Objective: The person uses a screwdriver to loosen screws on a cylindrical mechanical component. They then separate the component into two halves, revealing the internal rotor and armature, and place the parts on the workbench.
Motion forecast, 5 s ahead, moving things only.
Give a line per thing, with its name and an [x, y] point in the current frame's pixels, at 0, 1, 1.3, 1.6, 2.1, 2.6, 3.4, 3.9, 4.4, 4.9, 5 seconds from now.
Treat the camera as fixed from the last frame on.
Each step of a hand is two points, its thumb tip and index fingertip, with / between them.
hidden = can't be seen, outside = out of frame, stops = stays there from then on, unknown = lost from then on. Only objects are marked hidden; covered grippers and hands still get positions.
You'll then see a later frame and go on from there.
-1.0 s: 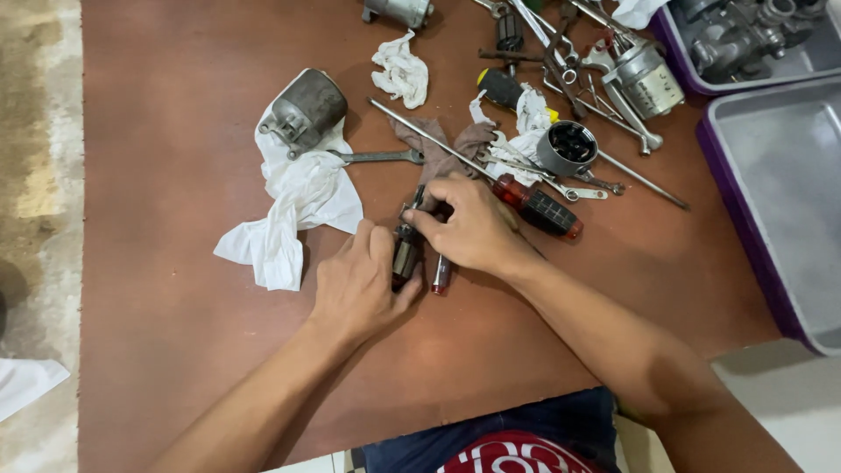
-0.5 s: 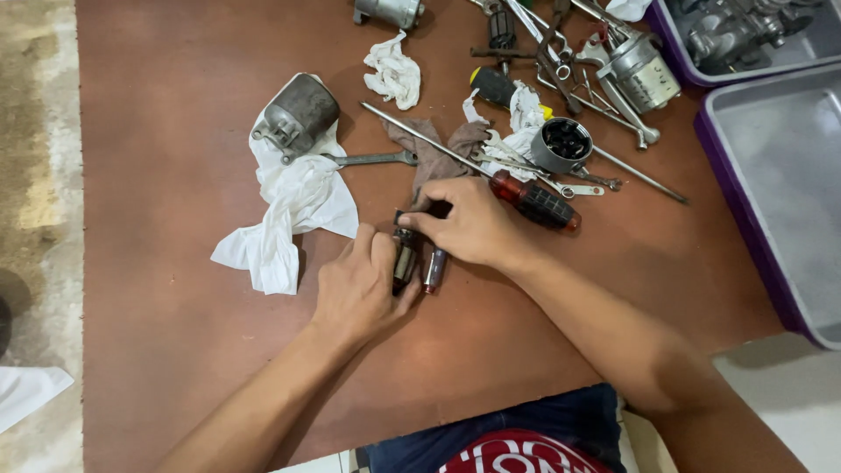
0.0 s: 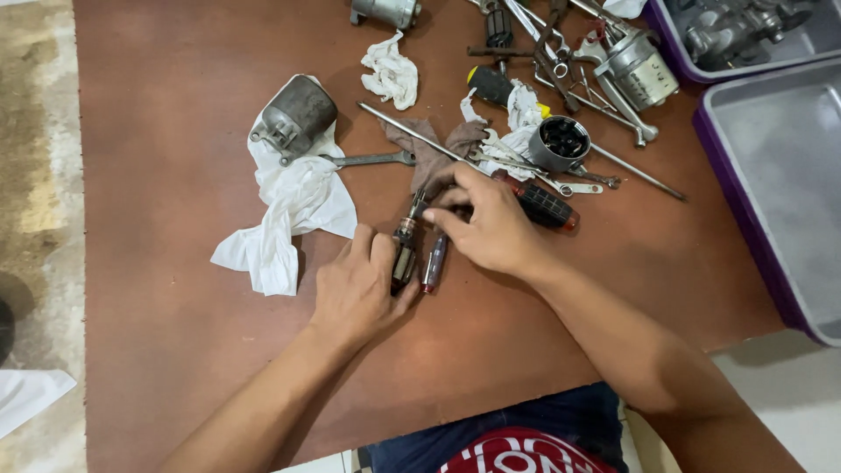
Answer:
left hand: [419, 277]/[384, 253] [406, 276]/[393, 238] [409, 276]/[391, 223] [407, 267]/[378, 232] [404, 270]/[393, 221] [400, 264]/[392, 215] [409, 269]/[390, 201] [402, 267]/[399, 216] [400, 265]/[399, 216] [407, 261]/[386, 207] [402, 263]/[386, 215]
right hand: [424, 218]/[423, 187] [451, 247]/[414, 209] [445, 246]/[409, 208] [449, 240]/[416, 204] [453, 253]/[414, 211] [456, 244]/[429, 202] [453, 245]/[424, 212] [448, 239]/[426, 216] [454, 239]/[422, 213] stops

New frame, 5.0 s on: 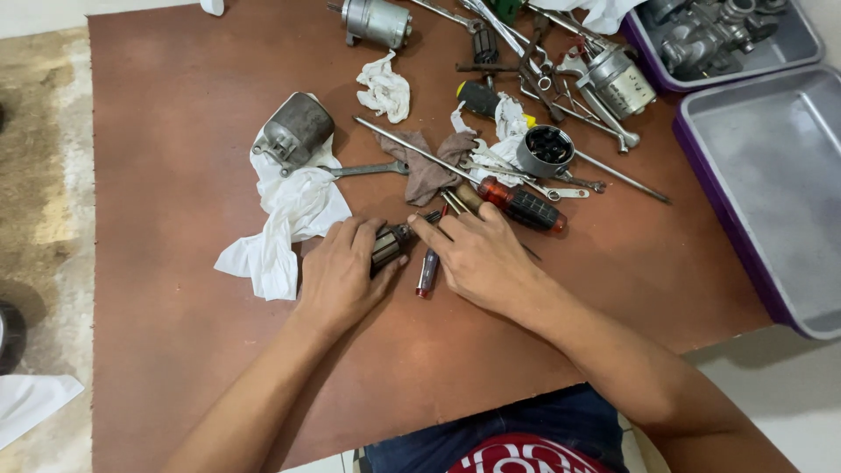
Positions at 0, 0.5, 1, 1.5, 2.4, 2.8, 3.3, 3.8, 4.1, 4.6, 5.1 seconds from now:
right hand: [442, 245]/[409, 216] [443, 246]/[411, 213] [438, 244]/[411, 216] [435, 247]/[404, 214] [421, 242]/[410, 217] [438, 254]/[407, 212] [436, 250]/[407, 209] [435, 248]/[408, 212] [431, 244]/[402, 209] [437, 249]/[404, 216] [437, 242]/[405, 216]

